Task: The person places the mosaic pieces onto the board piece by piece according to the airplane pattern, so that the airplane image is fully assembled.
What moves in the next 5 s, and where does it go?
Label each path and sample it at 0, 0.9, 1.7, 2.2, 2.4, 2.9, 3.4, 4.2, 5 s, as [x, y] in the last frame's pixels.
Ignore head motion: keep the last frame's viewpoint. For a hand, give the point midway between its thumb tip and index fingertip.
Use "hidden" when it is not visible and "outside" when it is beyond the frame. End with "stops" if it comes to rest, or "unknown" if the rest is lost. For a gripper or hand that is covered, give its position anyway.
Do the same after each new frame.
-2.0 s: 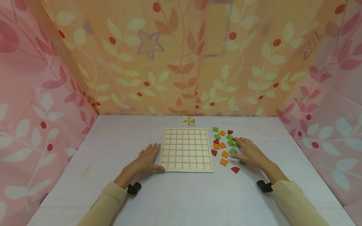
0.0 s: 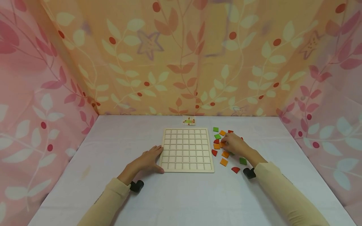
orange square tile: [222, 145] [218, 144] [208, 146] [206, 146] stops
right hand: [222, 147] [216, 145] [206, 147] [204, 149] [204, 149] [203, 149] [204, 147] [212, 140] [230, 136]

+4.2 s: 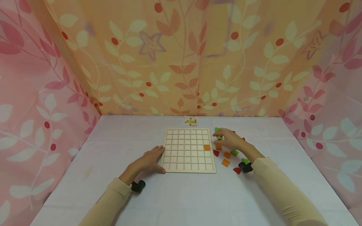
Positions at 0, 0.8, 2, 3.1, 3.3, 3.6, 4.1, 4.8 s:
right hand: [213, 140] [231, 136] [217, 143] stops

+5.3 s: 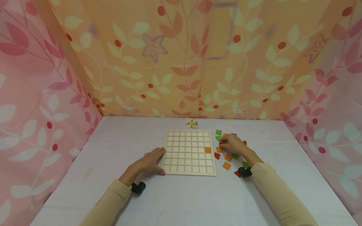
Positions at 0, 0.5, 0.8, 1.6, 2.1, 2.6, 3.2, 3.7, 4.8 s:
red quarter-circle tile: [222, 143] [222, 143] [222, 145] [222, 144] [219, 141] [214, 140] [208, 142] stops
right hand: [219, 145] [219, 146] [222, 146] [220, 146] [216, 143] [211, 143] [205, 144] [205, 145] [208, 142]

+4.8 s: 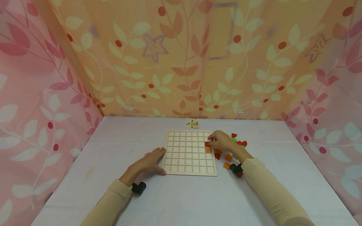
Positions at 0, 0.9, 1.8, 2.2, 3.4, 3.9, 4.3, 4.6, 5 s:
right hand: [208, 142] [224, 134] [231, 135] [233, 136] [232, 136] [232, 136] [231, 137] stops

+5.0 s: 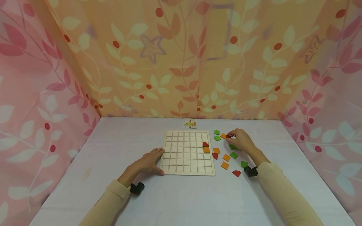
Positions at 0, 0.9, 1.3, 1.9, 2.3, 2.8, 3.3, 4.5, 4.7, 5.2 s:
red quarter-circle tile: [228, 137] [222, 141] [215, 146] [207, 153] stops
right hand: [226, 139] [220, 144] [212, 149] [205, 157] [204, 157] [204, 158] [211, 149] [223, 136] stops

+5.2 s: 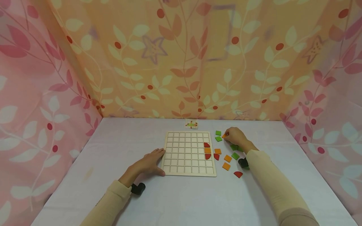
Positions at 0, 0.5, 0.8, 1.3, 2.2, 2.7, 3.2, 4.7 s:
orange square tile: [225, 136] [225, 136] [225, 136] [224, 136] [219, 139] [214, 141] [208, 143] [201, 150]
right hand: [225, 137] [225, 137] [225, 137] [223, 138] [219, 140] [214, 143] [208, 145] [199, 151]

